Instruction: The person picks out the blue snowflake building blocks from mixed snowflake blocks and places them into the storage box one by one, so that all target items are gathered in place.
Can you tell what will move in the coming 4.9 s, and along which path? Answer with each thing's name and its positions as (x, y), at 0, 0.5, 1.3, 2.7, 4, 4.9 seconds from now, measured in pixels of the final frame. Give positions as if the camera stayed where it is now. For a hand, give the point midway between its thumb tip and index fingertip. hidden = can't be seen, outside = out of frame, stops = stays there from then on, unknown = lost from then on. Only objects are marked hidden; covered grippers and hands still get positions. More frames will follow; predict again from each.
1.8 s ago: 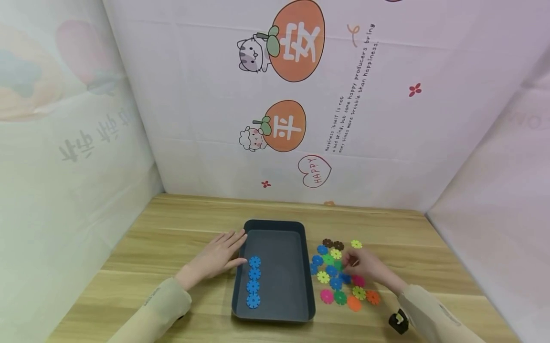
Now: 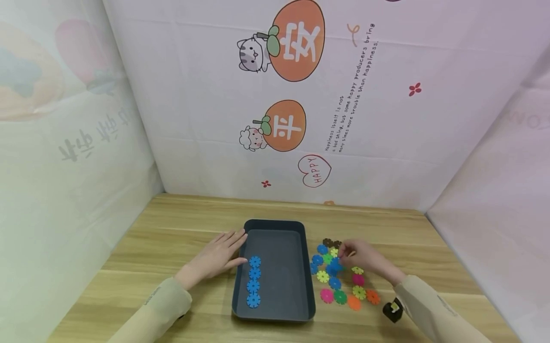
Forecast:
blue snowflake block: (336, 264) (306, 246) (263, 246) (257, 250) stops
right hand: (344, 261) (316, 244) (272, 243) (265, 246) (296, 236) (341, 270)

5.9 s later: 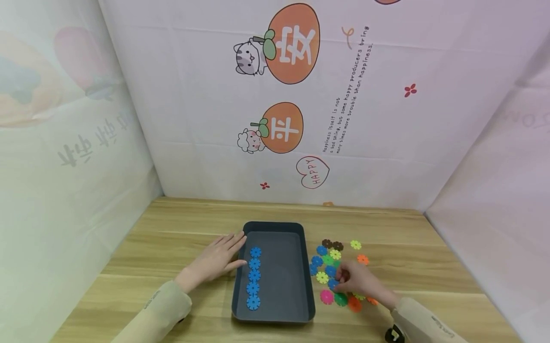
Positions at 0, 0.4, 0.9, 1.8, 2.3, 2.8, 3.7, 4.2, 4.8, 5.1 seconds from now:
blue snowflake block: (333, 284) (334, 284) (333, 283) (303, 276) (281, 288) (276, 297) (277, 301) stops
right hand: (341, 287) (342, 287) (342, 282) (313, 274) (290, 285) (285, 292) (287, 296) (302, 275) (332, 266) (338, 271)

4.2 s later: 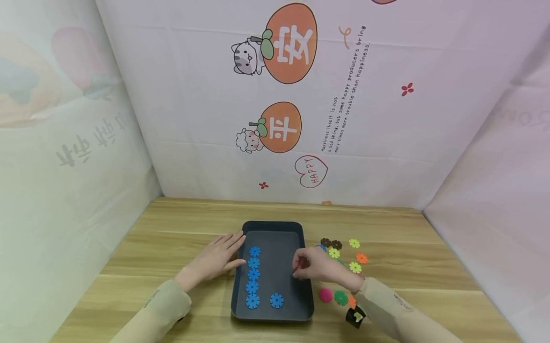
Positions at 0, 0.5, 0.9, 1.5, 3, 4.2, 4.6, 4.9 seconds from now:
blue snowflake block: (329, 270) (329, 270) (329, 270) (328, 269) (324, 261) (278, 283) stops
right hand: (301, 274) (330, 265) (337, 269) (336, 272) (333, 260) (287, 279) stops

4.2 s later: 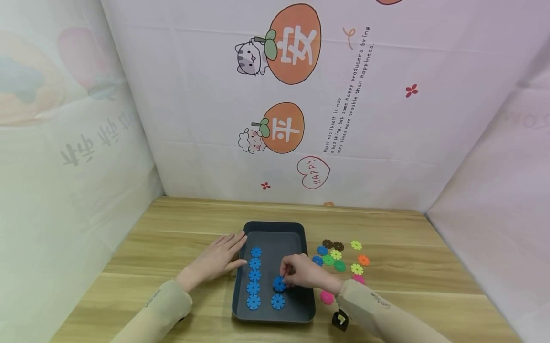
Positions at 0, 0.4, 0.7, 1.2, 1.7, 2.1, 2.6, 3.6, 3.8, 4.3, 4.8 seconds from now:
right hand: (289, 280) (287, 283) (287, 284) (288, 285) (296, 270) (320, 250) (330, 251) stops

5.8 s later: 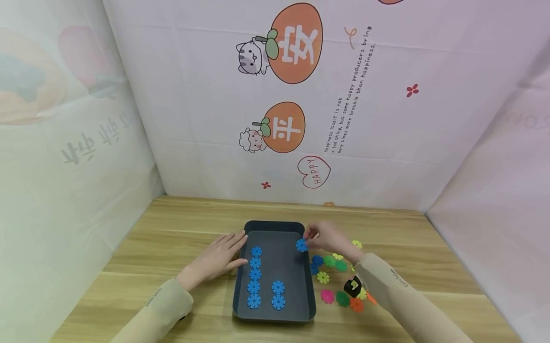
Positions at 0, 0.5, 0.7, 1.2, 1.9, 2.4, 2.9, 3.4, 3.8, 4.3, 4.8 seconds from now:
blue snowflake block: (302, 246) (284, 265) (281, 269) (277, 272) stops
blue snowflake block: (317, 261) (317, 261) (317, 261) (317, 261) (317, 261) (317, 261) (317, 261) (316, 259) (316, 259) (319, 258) (318, 250)
right hand: (312, 243) (294, 262) (290, 266) (285, 270) (288, 269) (308, 249) (325, 256) (325, 261) (324, 262) (328, 258) (327, 247)

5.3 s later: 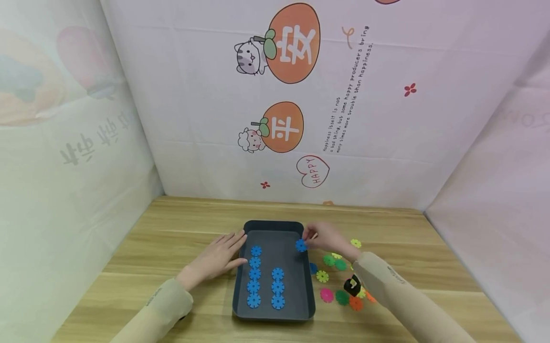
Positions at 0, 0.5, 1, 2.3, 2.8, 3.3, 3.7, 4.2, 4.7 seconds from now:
blue snowflake block: (301, 246) (282, 256) (278, 260) stops
blue snowflake block: (313, 268) (313, 268) (313, 268) (313, 268) (313, 268) (312, 267) (312, 267) (313, 267) (314, 257)
right hand: (311, 243) (291, 253) (287, 258) (305, 248) (321, 260) (318, 269) (318, 269) (322, 266) (324, 254)

